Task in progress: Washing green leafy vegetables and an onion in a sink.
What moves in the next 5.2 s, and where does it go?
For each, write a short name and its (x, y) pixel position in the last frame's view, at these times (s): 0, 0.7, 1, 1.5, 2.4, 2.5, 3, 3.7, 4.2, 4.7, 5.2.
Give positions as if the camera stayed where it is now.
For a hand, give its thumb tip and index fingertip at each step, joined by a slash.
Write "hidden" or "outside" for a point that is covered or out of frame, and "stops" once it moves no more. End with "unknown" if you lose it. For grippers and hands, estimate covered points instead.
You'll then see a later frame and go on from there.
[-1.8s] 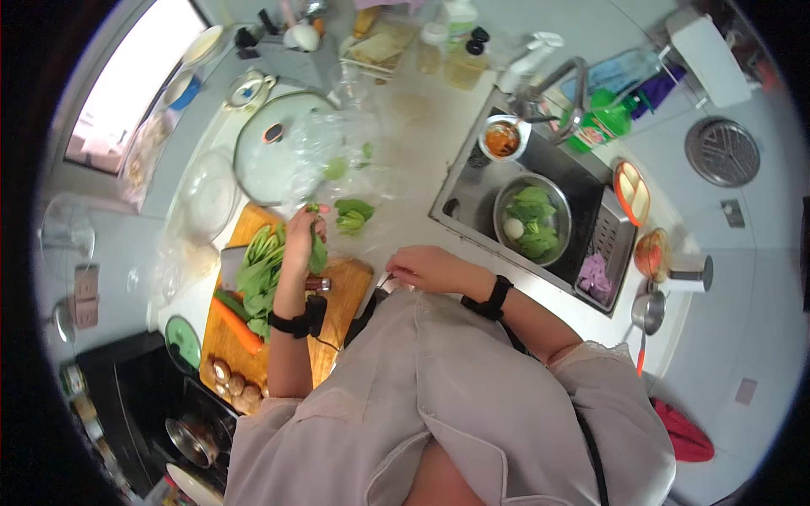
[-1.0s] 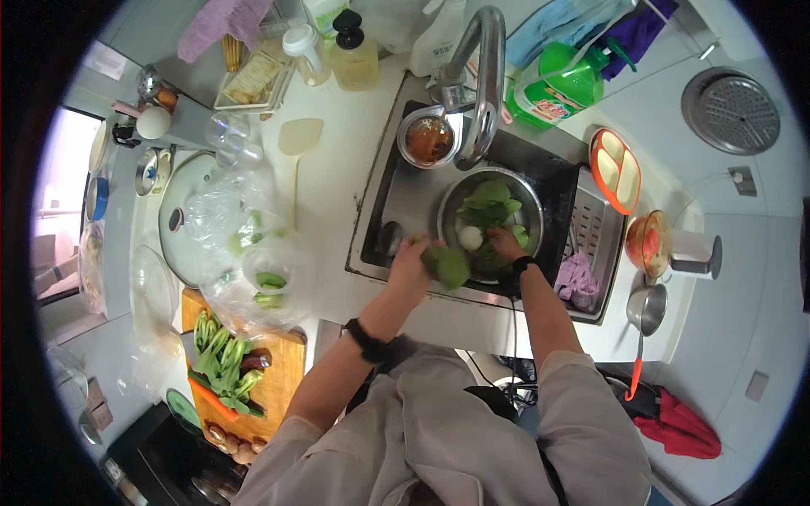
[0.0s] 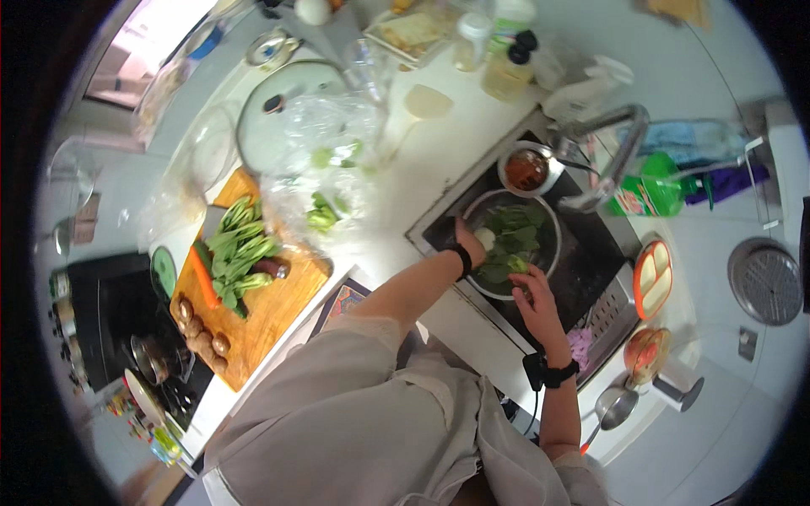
bok choy sprig: hidden (233, 249) (226, 245) (232, 229) (234, 235) (226, 252) (303, 197) (336, 216) (508, 235) hidden hidden
bok choy sprig: hidden hidden hidden hidden hidden hidden hidden hidden (240, 267) (216, 249) (251, 236)
left hand: (469, 257)/(472, 238) (265, 253)/(256, 242) (251, 251)/(243, 244) (252, 293)/(239, 280) (250, 291)/(270, 274) (252, 315)/(272, 305) (292, 233)/(292, 217) (334, 275)/(328, 252) (269, 277)/(259, 265) (260, 290)/(260, 281) (280, 273)/(279, 264)
right hand: (517, 289)/(514, 279) (291, 258)/(291, 242) (279, 273)/(281, 257) (264, 264)/(269, 245) (269, 293)/(253, 272) (268, 301)/(250, 290) (307, 250)/(313, 244) (314, 256)/(317, 242) (525, 236)/(558, 232) (270, 284)/(271, 262) (286, 267)/(282, 242)

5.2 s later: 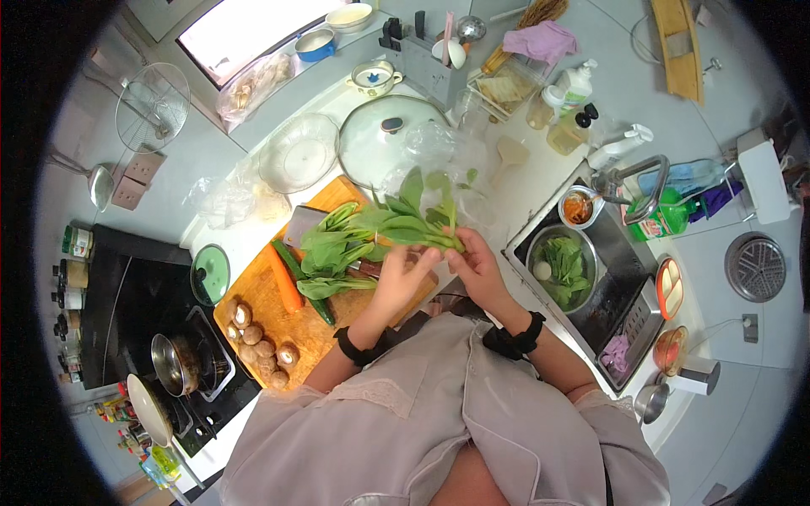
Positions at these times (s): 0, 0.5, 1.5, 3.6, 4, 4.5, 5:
bok choy sprig: (411, 221) (395, 219) (389, 252) (358, 210) (409, 217) (423, 268) (434, 277)
loose bok choy leaves: hidden hidden (491, 181) (433, 207) stops
left hand: (440, 257)/(434, 251) (419, 242)/(413, 233) (428, 250)/(419, 247) (382, 216)/(390, 209) (429, 243)/(435, 244) (437, 293)/(454, 270) (440, 281)/(430, 285)
right hand: (451, 250)/(446, 230) (451, 230)/(453, 215) (487, 212)/(474, 205) (447, 234)/(451, 228) (428, 255)/(419, 246) (450, 284)/(448, 302) (447, 293)/(453, 283)

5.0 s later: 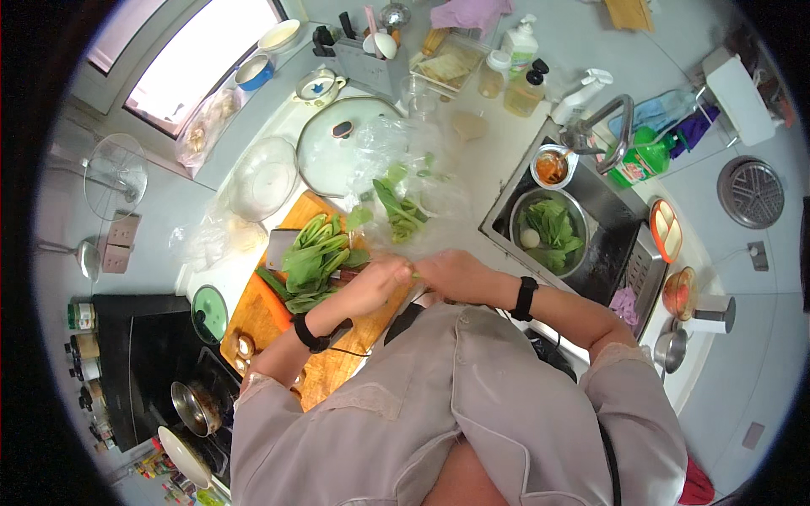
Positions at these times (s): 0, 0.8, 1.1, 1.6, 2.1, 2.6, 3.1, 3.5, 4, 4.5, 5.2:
bok choy sprig: (408, 271) (512, 225) (543, 224) hidden hidden hidden hidden hidden hidden hidden hidden
bok choy sprig: hidden hidden (313, 259) (356, 260) (376, 194) (359, 217) (368, 214) (370, 216) (403, 209) (551, 224) hidden
bok choy sprig: hidden hidden hidden hidden hidden hidden hidden hidden hidden (319, 265) (383, 214)
left hand: (412, 274)/(404, 280) (395, 232)/(390, 215) (328, 252)/(321, 236) (368, 267)/(367, 250) (394, 248)/(383, 231) (386, 249)/(413, 243) (395, 237)/(416, 245) (398, 225)/(397, 219) (419, 245)/(417, 245) (337, 263)/(329, 250) (383, 251)/(384, 241)
right hand: (426, 284)/(430, 272) (500, 222)/(498, 210) (549, 220)/(558, 196) (402, 246)/(394, 226) (400, 246)/(397, 227) (408, 251)/(395, 251) (410, 252)/(405, 259) (399, 230)/(398, 225) (409, 239)/(399, 236) (555, 220)/(568, 216) (424, 239)/(414, 232)

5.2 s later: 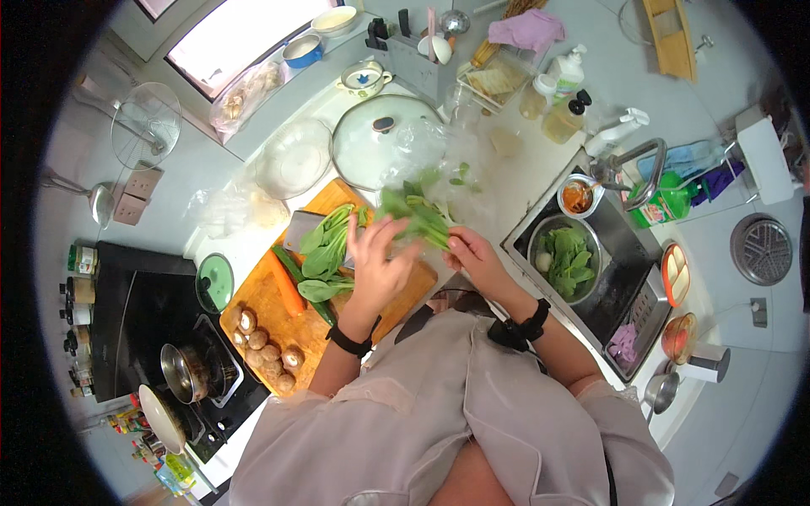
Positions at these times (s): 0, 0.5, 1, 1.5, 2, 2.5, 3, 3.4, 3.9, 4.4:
bok choy sprig: (415, 216) (443, 211) (419, 210) (393, 213) (410, 208) (415, 200) (525, 218) (527, 229) (560, 244) hidden
left hand: (410, 252)/(413, 243) (441, 254)/(445, 239) (438, 244)/(454, 241) (406, 234)/(406, 223) (413, 228)/(410, 222) (406, 225)/(402, 219) (508, 240)/(501, 237) (521, 248)/(514, 251) (556, 260)/(545, 263) (532, 278)/(527, 275)
right hand: (449, 247)/(440, 239) (446, 263)/(434, 262) (431, 256)/(432, 257) (503, 227)/(503, 219) (581, 256)/(593, 246) (566, 243)/(566, 240) (572, 269)/(569, 273) (568, 270)/(569, 265) (564, 273)/(569, 269) (568, 241)/(571, 236)

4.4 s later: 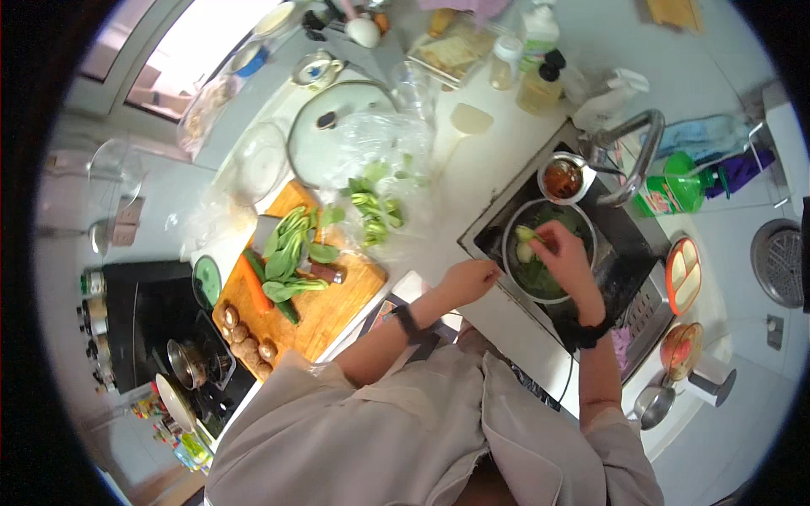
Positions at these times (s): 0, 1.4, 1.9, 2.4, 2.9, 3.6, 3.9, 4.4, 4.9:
bok choy sprig: (289, 240) (282, 225) (308, 238) (300, 257) (278, 260) (281, 254) (294, 245) (320, 227) (314, 196)
left hand: (495, 280)/(493, 274) (308, 263)/(308, 254) (335, 263)/(340, 236) (342, 265)/(325, 227) (313, 248)/(320, 241) (310, 252)/(315, 239) (328, 273)/(348, 254) (338, 261)/(355, 266) (325, 217)/(337, 223)
right hand: (532, 243)/(540, 235) (344, 250)/(341, 234) (351, 264)/(348, 240) (344, 264)/(352, 242) (361, 231)/(357, 233) (371, 220)/(368, 231) (339, 268)/(337, 283) (345, 264)/(343, 276) (369, 223)/(366, 206)

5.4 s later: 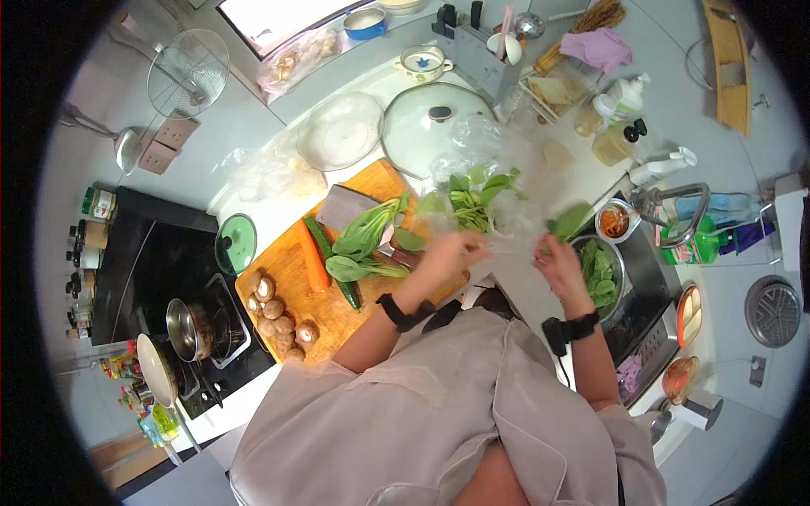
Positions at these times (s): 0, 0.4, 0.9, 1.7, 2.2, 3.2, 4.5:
bok choy sprig: (567, 224) (593, 262) hidden hidden hidden hidden hidden
bok choy sprig: (371, 221) (372, 217) (398, 221) (452, 213) (462, 240) (477, 226) (472, 209)
left hand: (482, 252)/(480, 246) (384, 206)/(378, 201) (406, 228)/(404, 225) (466, 238)/(469, 228) (461, 244)/(460, 229) (467, 235)/(467, 224) (461, 238)/(460, 224)
right hand: (551, 238)/(540, 240) (586, 273)/(602, 274) (494, 243)/(487, 229) (481, 245)/(479, 231) (485, 245)/(484, 232) (468, 259)/(471, 243) (473, 247)/(474, 239)

